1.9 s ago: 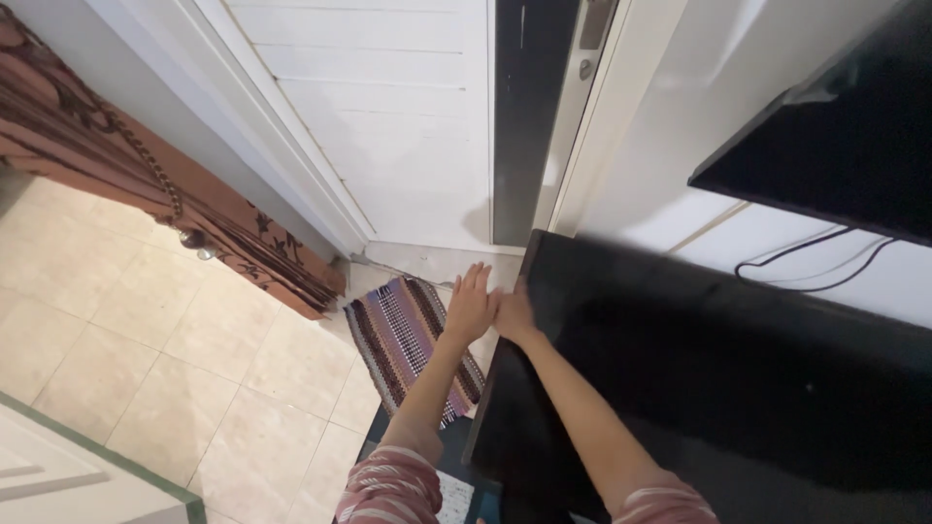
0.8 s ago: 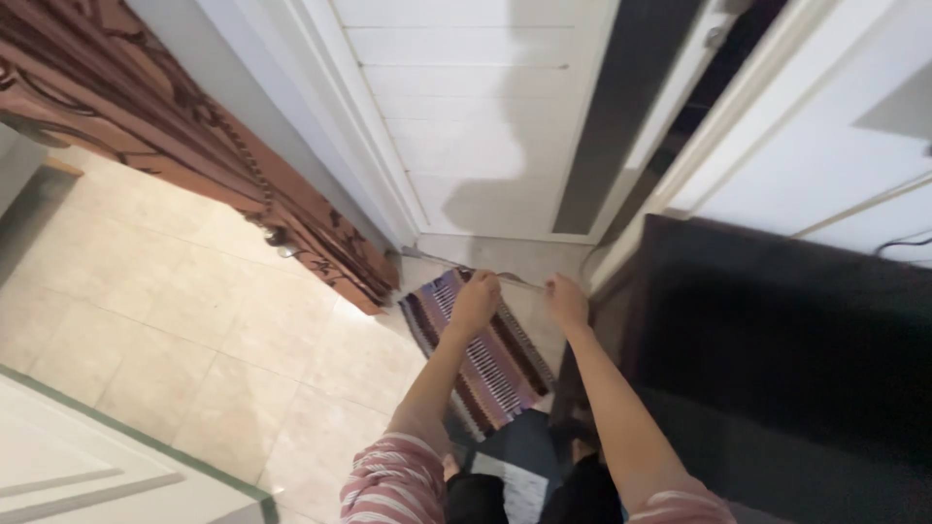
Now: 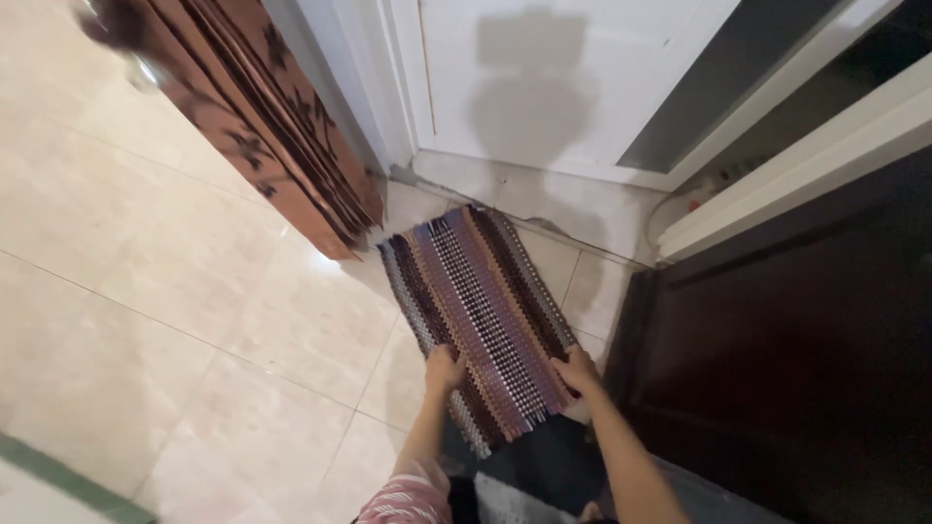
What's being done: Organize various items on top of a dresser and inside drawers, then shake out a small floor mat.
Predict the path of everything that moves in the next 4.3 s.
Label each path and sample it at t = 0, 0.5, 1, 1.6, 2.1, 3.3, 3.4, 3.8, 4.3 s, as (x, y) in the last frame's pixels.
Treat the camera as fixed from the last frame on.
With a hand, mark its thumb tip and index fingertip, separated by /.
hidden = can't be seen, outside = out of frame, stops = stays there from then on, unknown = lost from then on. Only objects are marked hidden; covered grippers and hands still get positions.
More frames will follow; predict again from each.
striped woven floor mat: (482, 323) (476, 332) (486, 339) (545, 209) (486, 129) (474, 275) (474, 217) (493, 187) (500, 288)
left hand: (466, 349)/(449, 345) (445, 354)/(433, 363) (414, 267)/(414, 274) (398, 219)/(411, 163) (396, 158)/(440, 115) (379, 98)/(363, 53) (353, 12)/outside (396, 239)/(391, 215) (402, 202)/(388, 170)
right hand: (549, 358)/(564, 350) (565, 355)/(581, 358) (568, 253)/(558, 260) (619, 44)/(594, 77) (634, 172)/(639, 177) (598, 69)/(590, 81) outside (591, 189)/(584, 197) (578, 85)/(580, 72)

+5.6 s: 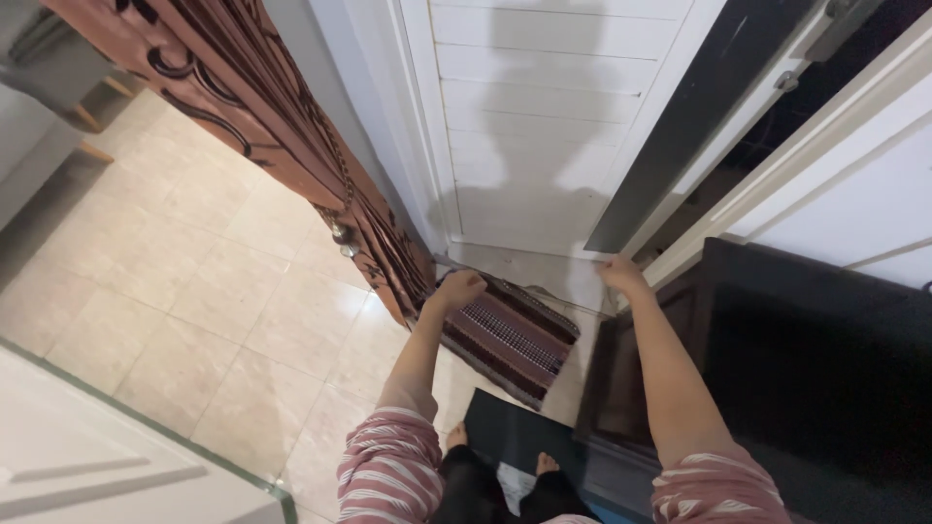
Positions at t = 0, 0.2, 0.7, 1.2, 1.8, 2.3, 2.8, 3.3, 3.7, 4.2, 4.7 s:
left hand: (487, 284)/(483, 281) (480, 265)/(479, 261) (476, 220)/(474, 212) (479, 223)/(477, 215) (478, 226)/(477, 220) (508, 212)/(505, 205) (526, 187)/(523, 181) (529, 188)/(527, 183) (525, 186)/(523, 180) (485, 201)/(482, 193) (366, 286)/(357, 281)
right hand: (595, 266)/(606, 274) (580, 264)/(590, 270) (568, 256)/(582, 258) (567, 252)/(579, 253) (567, 251)/(580, 255) (599, 228)/(609, 231) (617, 212)/(626, 214) (619, 214)/(628, 218) (611, 209)/(620, 212) (562, 199)/(569, 196) (431, 239)/(436, 230)

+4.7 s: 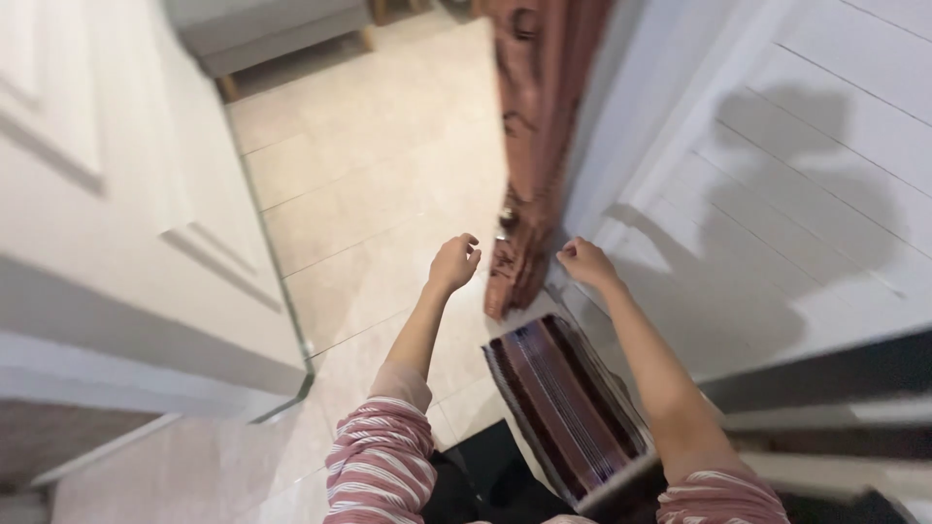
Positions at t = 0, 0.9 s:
left hand: (479, 253)/(475, 244) (376, 181)/(372, 178)
right hand: (558, 254)/(567, 251) (443, 175)/(453, 173)

